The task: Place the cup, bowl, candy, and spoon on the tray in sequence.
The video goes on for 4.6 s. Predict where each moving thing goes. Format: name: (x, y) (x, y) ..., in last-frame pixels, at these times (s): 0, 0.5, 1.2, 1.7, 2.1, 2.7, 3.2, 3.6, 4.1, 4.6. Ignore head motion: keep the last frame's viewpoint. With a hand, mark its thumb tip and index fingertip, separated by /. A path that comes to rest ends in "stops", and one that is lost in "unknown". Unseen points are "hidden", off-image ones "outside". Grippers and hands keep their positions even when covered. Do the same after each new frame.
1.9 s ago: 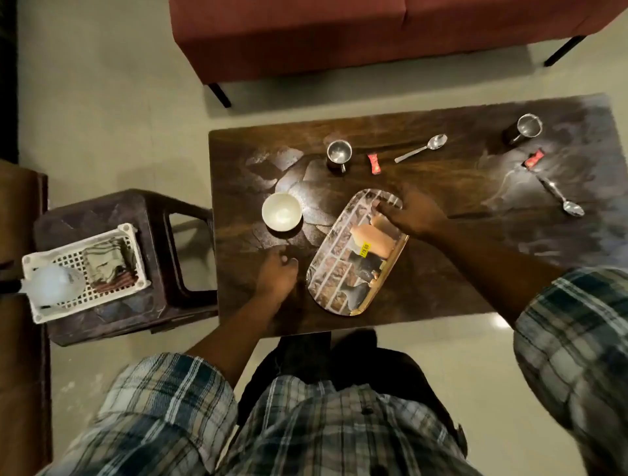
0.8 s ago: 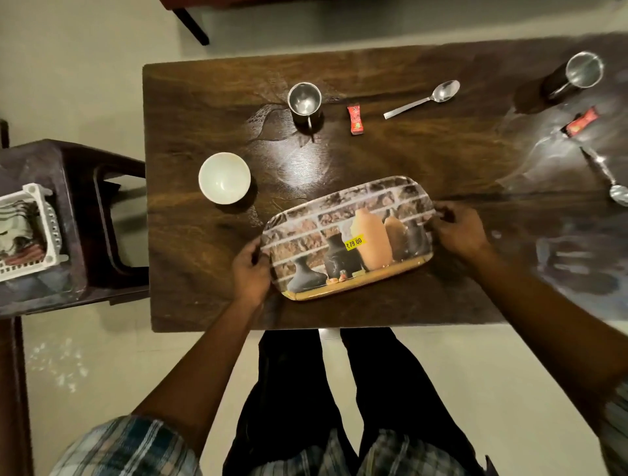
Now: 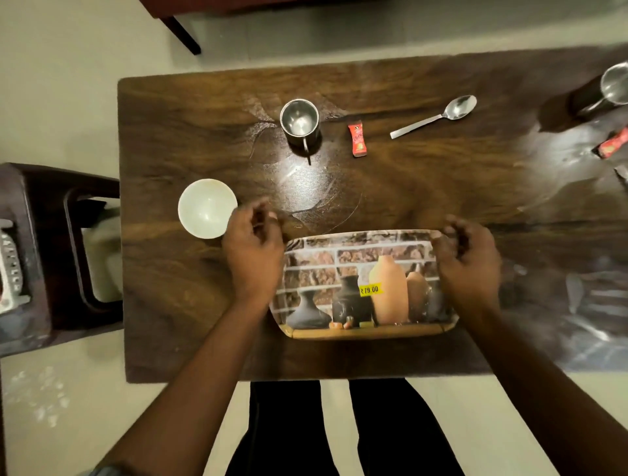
small steel cup: (300, 121) (301, 119) (302, 269) stops
small steel cup: (610, 88) (610, 88) (610, 88) (610, 88) (610, 88) (610, 88) (606, 93) (423, 225) (345, 263) (349, 258)
left hand: (272, 208)/(268, 191) (290, 131)/(295, 121) (289, 270)/(294, 256) (294, 265)/(298, 254) (290, 260)/(279, 240) (575, 102)/(567, 75) (595, 96)/(575, 81) (414, 244)/(400, 233) (342, 281)/(334, 274) (347, 274)/(343, 268)
right hand: (426, 229)/(434, 212) (309, 121)/(301, 120) (316, 262)/(316, 251) (321, 257)/(318, 248) (335, 245)/(341, 236) outside (621, 100)/(608, 87) (438, 226)/(432, 209) (357, 257)/(354, 244) (362, 253)/(357, 242)

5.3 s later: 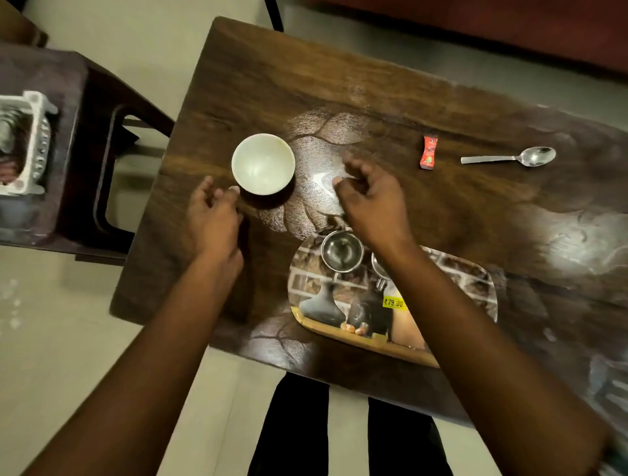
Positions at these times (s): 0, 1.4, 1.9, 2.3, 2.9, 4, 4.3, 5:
white bowl: (263, 164) (350, 313) stops
red wrapped candy: outside outside outside outside outside (430, 281) (430, 280) (435, 278)
left hand: (237, 191)/(216, 178) (321, 309)/(323, 290) (372, 274)/(392, 255) (606, 260)/(614, 245) outside (430, 299)/(438, 303) (431, 297)/(435, 302) (436, 303)/(437, 310)
right hand: (335, 178)/(343, 160) (376, 317)/(374, 299) (468, 311)/(467, 299) outside outside (443, 268)/(435, 261) (447, 266)/(440, 259) (446, 185)/(449, 177)

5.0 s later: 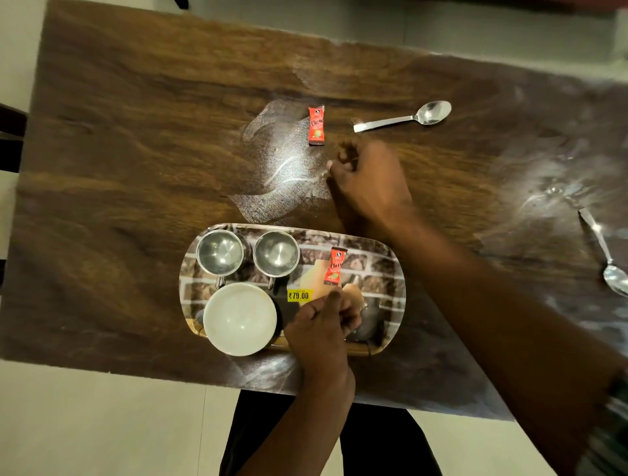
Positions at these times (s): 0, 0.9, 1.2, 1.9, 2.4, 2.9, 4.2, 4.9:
red wrapped candy: (316, 125) (363, 240) (362, 276) (360, 266) stops
steel spoon: (405, 119) (405, 119) (405, 119) (405, 119) (405, 119) (405, 127) (342, 298) hidden
left hand: (338, 291)/(342, 297) (352, 297)/(351, 294) (358, 300)/(359, 300) (362, 284)/(367, 290) (351, 259)/(349, 263) (348, 194)/(343, 184) (331, 306)/(325, 303) (522, 281)/(508, 264)
right hand: (331, 163)/(336, 152) (363, 253)/(364, 232) (368, 283)/(368, 265) (369, 268)/(373, 246) (449, 120)/(457, 118) (448, 116)/(446, 118) (379, 305)/(383, 304) (610, 308)/(602, 314)

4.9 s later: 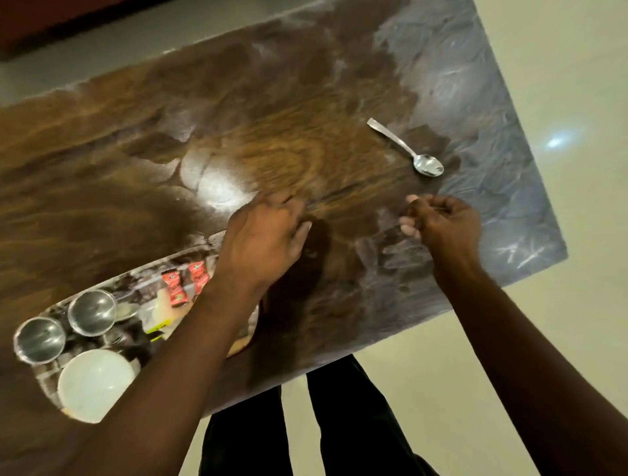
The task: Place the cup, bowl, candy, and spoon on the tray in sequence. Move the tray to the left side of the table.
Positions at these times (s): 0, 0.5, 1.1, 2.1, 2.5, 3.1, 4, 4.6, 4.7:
printed serving tray: (142, 322) (142, 322) (142, 322) (142, 322) (142, 322) (147, 328) outside outside outside
small steel cup: (40, 341) (40, 341) (40, 341) (40, 341) (40, 341) (40, 341) outside outside outside
small steel cup: (93, 313) (93, 313) (93, 313) (93, 313) (93, 313) (93, 313) outside outside outside
white bowl: (95, 385) (95, 385) (95, 385) (95, 385) (95, 385) (95, 385) outside outside outside
red wrapped candy: (176, 289) (176, 289) (176, 289) (176, 289) (176, 289) (176, 289) outside outside outside
red wrapped candy: (199, 276) (199, 276) (199, 276) (199, 276) (199, 276) (199, 276) outside outside outside
steel spoon: hidden hidden (216, 302) (216, 302) (216, 302) (216, 302) outside outside outside
steel spoon: (407, 148) (400, 149) (230, 324) (213, 338) (208, 341) (208, 341) outside outside outside
left hand: (312, 218)/(302, 208) (357, 176)/(348, 166) (199, 342)/(198, 344) (175, 359)/(198, 331) (52, 364)/(57, 351) (33, 381)/(39, 360) outside outside outside
right hand: (414, 196)/(418, 203) (432, 168)/(430, 172) (266, 309)/(267, 313) (236, 328)/(246, 327) (252, 294)/(259, 291) (255, 279)/(250, 275) outside outside outside

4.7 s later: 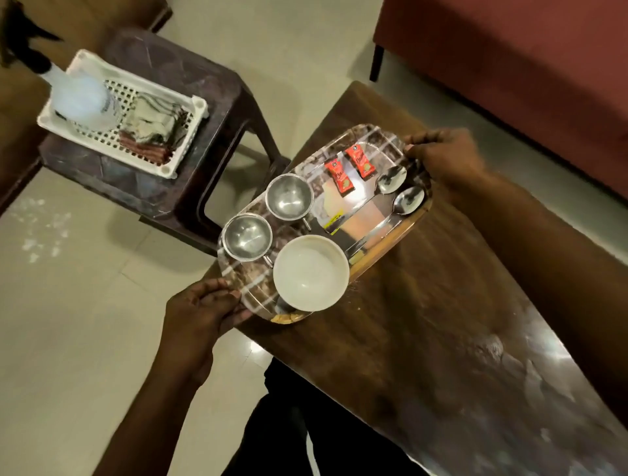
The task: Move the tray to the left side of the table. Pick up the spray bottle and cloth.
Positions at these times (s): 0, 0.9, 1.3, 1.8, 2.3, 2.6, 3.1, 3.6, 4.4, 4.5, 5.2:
printed serving tray: (324, 223) (321, 205) (325, 201) stops
small steel cup: (247, 238) (272, 234) (270, 228) stops
white bowl: (311, 273) (323, 246) stops
red wrapped candy: (339, 176) (322, 170) stops
red wrapped candy: (360, 161) (333, 155) stops
steel spoon: (370, 197) (347, 179) stops
steel spoon: (386, 219) (364, 193) stops
white spray bottle with black trigger: (74, 92) (74, 92) (74, 92) (74, 92) (74, 92) (74, 92) (74, 92) (88, 95) outside outside outside
striped beige cloth: (153, 120) (153, 120) (153, 120) (153, 120) (153, 120) (153, 120) (152, 118) (166, 131) (152, 200) (150, 253) outside
left hand: (236, 298)/(233, 288) (272, 279)/(266, 272) (232, 277)/(232, 270) (6, 327)/(18, 303) outside outside outside (43, 72)/(68, 31) outside unknown
right hand: (411, 152)/(405, 149) (368, 138)/(361, 136) (364, 156)/(360, 150) (302, 313)/(294, 290) (75, 305)/(83, 282) (52, 187)/(75, 170) (117, 87)/(149, 90) (133, 99)/(157, 101) (13, 179)/(88, 151) outside/(80, 232) unknown

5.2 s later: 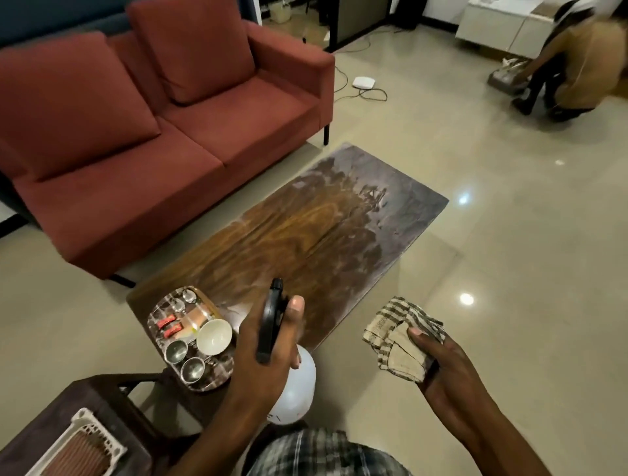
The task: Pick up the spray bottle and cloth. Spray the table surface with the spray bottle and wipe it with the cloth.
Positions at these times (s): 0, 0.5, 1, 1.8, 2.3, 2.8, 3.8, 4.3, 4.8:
white spray bottle with black trigger: (286, 373) (355, 252) (379, 175) (365, 188) (362, 190) (362, 182) (397, 206) (398, 205) (413, 224)
striped beige cloth: (402, 339) (439, 244) (422, 175) (390, 151) (346, 184) (332, 169) (385, 190) (374, 172) (401, 183)
left hand: (298, 301)/(296, 323) (372, 183)/(367, 207) (387, 123)/(382, 145) (365, 155)/(364, 168) (359, 161)/(361, 172) (360, 153)/(361, 163) (404, 181)/(404, 185) (408, 178)/(408, 185) (427, 194)/(425, 203)
right hand: (412, 336)/(402, 316) (448, 223)/(438, 217) (427, 155)/(422, 156) (388, 144)/(385, 142) (360, 173)/(348, 171) (346, 164)/(332, 161) (399, 181)/(382, 181) (388, 176)/(376, 169) (410, 182)/(399, 178)

